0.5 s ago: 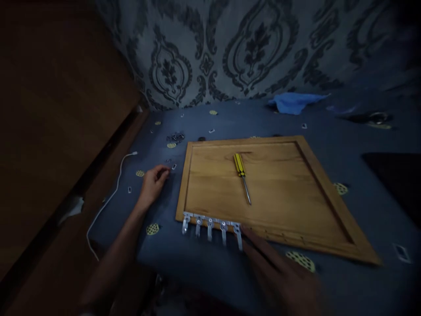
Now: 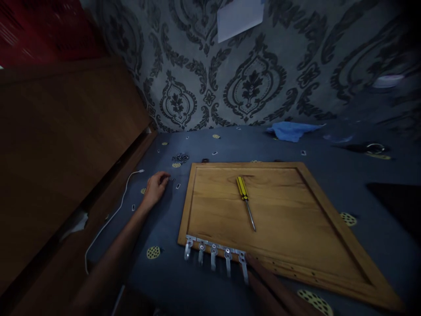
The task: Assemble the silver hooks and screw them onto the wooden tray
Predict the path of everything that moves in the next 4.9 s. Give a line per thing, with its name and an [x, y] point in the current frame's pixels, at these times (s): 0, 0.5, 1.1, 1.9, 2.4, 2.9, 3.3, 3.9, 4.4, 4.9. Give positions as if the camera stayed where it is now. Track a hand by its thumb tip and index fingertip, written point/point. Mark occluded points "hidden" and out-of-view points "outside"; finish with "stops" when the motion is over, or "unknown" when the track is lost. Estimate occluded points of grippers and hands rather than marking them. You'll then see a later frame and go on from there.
small metal screw: hidden hidden hidden [198, 214] [234, 241] [239, 248] [235, 248] [241, 253] [244, 255] [245, 255]
left hand: [168, 178]/[171, 176] [173, 177]/[171, 175] [166, 183]/[165, 184] [205, 218]/[195, 215] [238, 246]/[234, 242] [237, 245]/[245, 251] [235, 248]/[237, 252] [241, 253]/[245, 258] [246, 254]/[247, 259] [247, 255]/[248, 260]

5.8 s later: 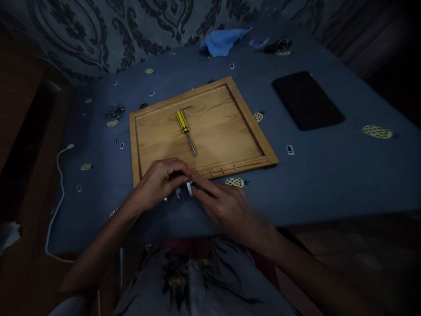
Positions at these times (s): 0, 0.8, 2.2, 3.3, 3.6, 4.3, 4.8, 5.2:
yellow and black screwdriver: [185, 130] [185, 130] [184, 129] [200, 143] [197, 147] [195, 153] [192, 154] [190, 157]
left hand: [191, 176]/[192, 179] [197, 199]/[188, 177] [195, 195]/[188, 180] stops
right hand: [203, 194]/[189, 189] [200, 193]/[190, 190] [177, 133]/[178, 116] [184, 139]/[194, 142] [181, 147]/[189, 146] [174, 161]/[187, 156] [175, 160]/[179, 152] [167, 168]/[184, 160]

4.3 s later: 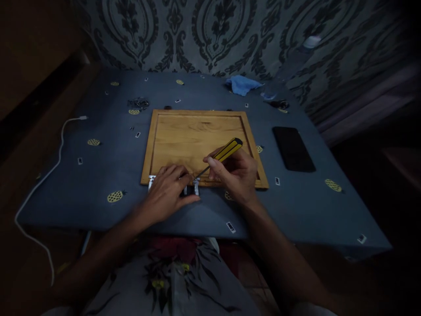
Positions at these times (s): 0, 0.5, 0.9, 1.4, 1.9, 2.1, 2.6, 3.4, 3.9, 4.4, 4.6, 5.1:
yellow and black screwdriver: [218, 158] [219, 158] [218, 159] [215, 160] [209, 161] [215, 157] [217, 155] [215, 160] [214, 159] [222, 157] [220, 158] [218, 159]
right hand: [204, 158]/[211, 159] [211, 157]/[206, 153] [205, 161]/[211, 161] [206, 163]/[208, 159] [199, 169]/[204, 163] [207, 160]/[215, 161] [206, 157]/[217, 159] [206, 164]/[209, 159] [205, 162]/[205, 156] [211, 156]/[219, 159] [208, 158]/[217, 160] [207, 161]/[215, 158]

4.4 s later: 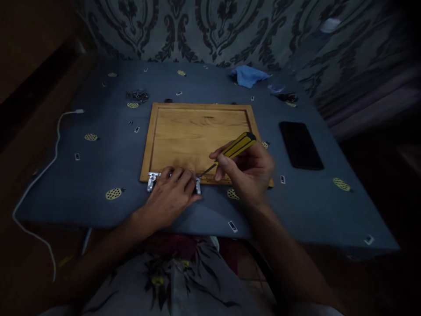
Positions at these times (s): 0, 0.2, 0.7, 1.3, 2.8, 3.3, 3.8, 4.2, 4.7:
yellow and black screwdriver: [227, 154] [225, 156] [223, 156] [218, 158] [219, 154] [219, 153] [219, 154] [220, 154] [225, 153]
right hand: [215, 153]/[223, 157] [212, 155]/[221, 157] [210, 159]/[219, 155] [208, 163]/[207, 155] [205, 155]/[214, 157] [207, 154]/[216, 157] [206, 155]/[216, 159] [206, 156]/[218, 160] [213, 152]/[221, 157]

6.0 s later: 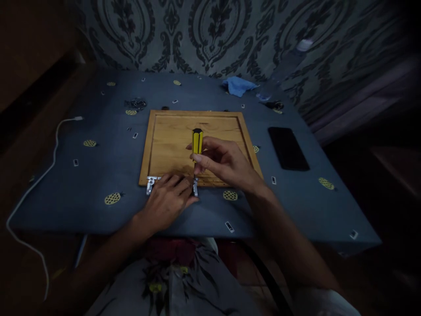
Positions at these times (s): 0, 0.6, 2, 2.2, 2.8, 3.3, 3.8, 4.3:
yellow and black screwdriver: [197, 152] [199, 151] [206, 150] [207, 152] [209, 153] [213, 151] [210, 153] [209, 155]
right hand: [186, 159]/[193, 158] [194, 157]/[195, 154] [200, 152]/[199, 148] [199, 154]/[201, 150] [199, 156]/[205, 154] [203, 148]/[214, 151] [198, 155]/[211, 154] [197, 160]/[207, 155]

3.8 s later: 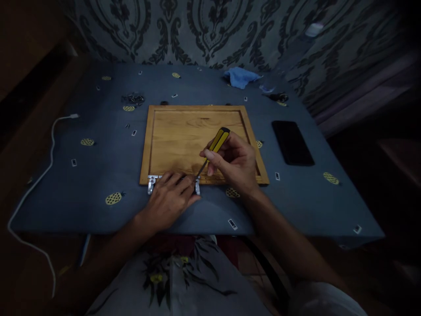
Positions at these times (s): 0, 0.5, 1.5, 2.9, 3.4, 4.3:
right hand: [200, 154]/[213, 152] [200, 159]/[210, 153] [202, 150]/[209, 151] [198, 153]/[210, 152] [203, 152]/[216, 151] [201, 160]/[205, 153]

